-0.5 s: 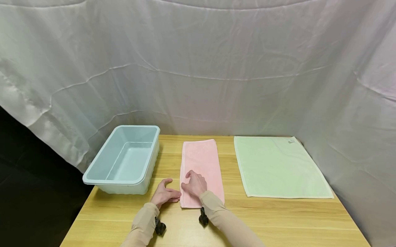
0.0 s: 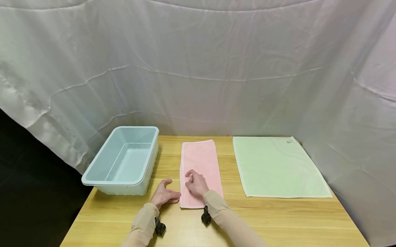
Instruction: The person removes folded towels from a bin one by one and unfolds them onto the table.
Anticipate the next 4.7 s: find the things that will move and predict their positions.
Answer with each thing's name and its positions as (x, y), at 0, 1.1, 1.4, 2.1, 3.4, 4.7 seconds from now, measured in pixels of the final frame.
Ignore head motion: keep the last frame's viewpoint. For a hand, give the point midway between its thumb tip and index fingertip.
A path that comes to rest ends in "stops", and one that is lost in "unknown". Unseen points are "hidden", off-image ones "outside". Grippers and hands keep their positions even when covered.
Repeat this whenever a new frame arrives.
pink towel: (201, 172) (201, 172) (201, 172) (201, 171) (200, 171) (201, 180)
left hand: (178, 188) (177, 187) (177, 187) (177, 187) (175, 183) (161, 186)
right hand: (188, 181) (184, 186) (185, 188) (186, 189) (184, 184) (236, 185)

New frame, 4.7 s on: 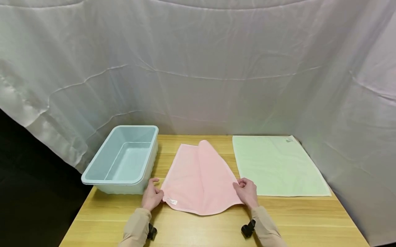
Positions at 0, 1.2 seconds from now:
left hand: (161, 185) (177, 162)
right hand: (236, 184) (228, 161)

